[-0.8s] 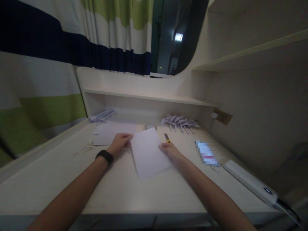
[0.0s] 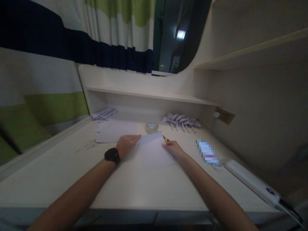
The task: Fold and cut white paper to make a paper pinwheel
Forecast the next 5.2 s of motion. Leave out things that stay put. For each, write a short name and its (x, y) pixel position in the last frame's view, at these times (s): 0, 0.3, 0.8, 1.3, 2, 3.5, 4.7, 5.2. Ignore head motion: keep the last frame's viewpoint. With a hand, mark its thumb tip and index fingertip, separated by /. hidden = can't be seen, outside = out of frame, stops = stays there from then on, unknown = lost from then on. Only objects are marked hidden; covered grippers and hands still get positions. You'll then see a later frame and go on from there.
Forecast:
white paper sheet: (155, 151) (154, 150) (158, 149) (160, 153) (160, 155) (160, 155) (153, 172) (146, 164)
left hand: (136, 143)/(141, 138) (137, 142)/(143, 138) (139, 135)/(140, 138) (141, 140)/(140, 142) (141, 140)/(140, 143) (140, 137)/(141, 136) (154, 147)/(152, 144) (152, 140)/(155, 136)
right hand: (161, 145)/(162, 148) (163, 144)/(163, 147) (166, 143)/(167, 146) (167, 142)/(166, 144) (167, 142)/(163, 145) (166, 148)/(162, 142) (152, 141)/(153, 146) (153, 143)/(152, 144)

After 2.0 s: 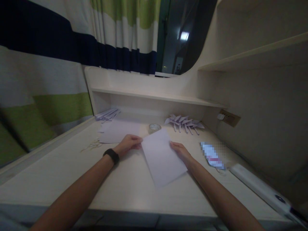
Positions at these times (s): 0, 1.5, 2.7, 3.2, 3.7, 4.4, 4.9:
white paper sheet: (163, 157) (163, 157) (156, 174) (149, 166) (152, 158) (152, 146) (155, 147)
left hand: (144, 141)/(143, 144) (143, 139)/(144, 137) (157, 148)/(155, 146) (155, 142)/(158, 137) (160, 139)/(164, 137) (152, 131)/(155, 127) (155, 132)/(155, 126)
right hand: (170, 144)/(166, 147) (169, 150)/(165, 144) (155, 143)/(156, 148) (156, 144)/(156, 145) (164, 141)/(163, 139) (157, 127)/(157, 127) (156, 122)/(157, 126)

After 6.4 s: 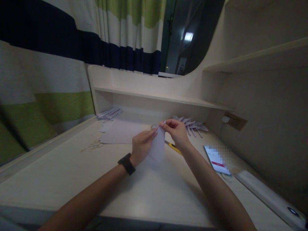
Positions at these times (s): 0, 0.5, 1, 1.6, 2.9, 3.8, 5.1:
right hand: (161, 123)/(162, 126) (162, 123)/(163, 124) (163, 123)/(164, 123) (161, 123)/(162, 124) (161, 125)/(164, 127) (159, 126)/(160, 130) (160, 130)/(162, 136)

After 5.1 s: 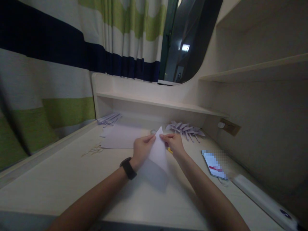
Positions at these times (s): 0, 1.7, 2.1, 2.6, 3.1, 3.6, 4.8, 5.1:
white paper sheet: (156, 156) (154, 164) (149, 161) (146, 165) (146, 158) (146, 157) (150, 154) (162, 170)
left hand: (155, 137)/(156, 135) (154, 138)/(152, 144) (154, 140)/(150, 146) (151, 137)/(145, 143) (146, 134)/(144, 139) (145, 135)/(144, 138) (148, 137)/(146, 139) (151, 142)/(150, 145)
right hand: (160, 136)/(162, 141) (158, 147)/(161, 154) (154, 151)/(156, 157) (152, 152)/(157, 160) (154, 151)/(155, 155) (154, 150)/(155, 155) (158, 152)/(157, 151) (165, 158)/(166, 159)

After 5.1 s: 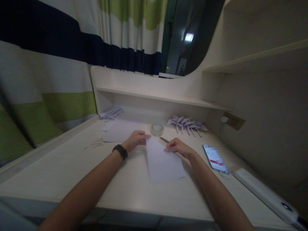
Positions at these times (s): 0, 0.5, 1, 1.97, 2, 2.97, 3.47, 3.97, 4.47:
white paper sheet: (162, 162) (171, 174) (177, 172) (168, 173) (166, 172) (160, 171) (160, 135) (160, 144) (161, 147)
left hand: (151, 136)/(150, 139) (155, 156)/(155, 158) (152, 157)/(152, 161) (152, 156)/(152, 157) (150, 155)/(150, 156) unknown
right hand: (165, 151)/(166, 153) (164, 160)/(163, 161) (170, 159)/(170, 159) (169, 158)/(168, 159) (170, 158)/(169, 159) (166, 149)/(165, 149) (167, 137)/(166, 136) (165, 143)/(165, 143) (167, 144)/(165, 142)

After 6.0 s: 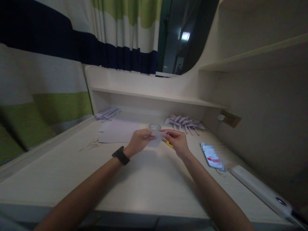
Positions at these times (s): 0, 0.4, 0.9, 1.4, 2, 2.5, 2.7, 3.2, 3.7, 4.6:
white paper sheet: (155, 140) (157, 144) (155, 147) (154, 154) (153, 154) (155, 141) (154, 146) (152, 150) (151, 153) (150, 164)
left hand: (156, 137)/(154, 140) (159, 142)/(158, 140) (159, 143)/(160, 139) (161, 146)/(161, 143) (161, 145)/(160, 145) (158, 137)/(160, 137) (158, 139)/(158, 140) (158, 139)/(156, 140) (157, 142)/(155, 145) (157, 144)/(154, 146)
right hand: (162, 135)/(161, 130) (162, 135)/(162, 133) (162, 136)/(164, 135) (164, 133)/(166, 138) (162, 135)/(163, 139) (161, 137)/(160, 135) (162, 136)/(162, 136) (159, 138)/(158, 141) (158, 143)/(157, 144) (157, 145)/(157, 145)

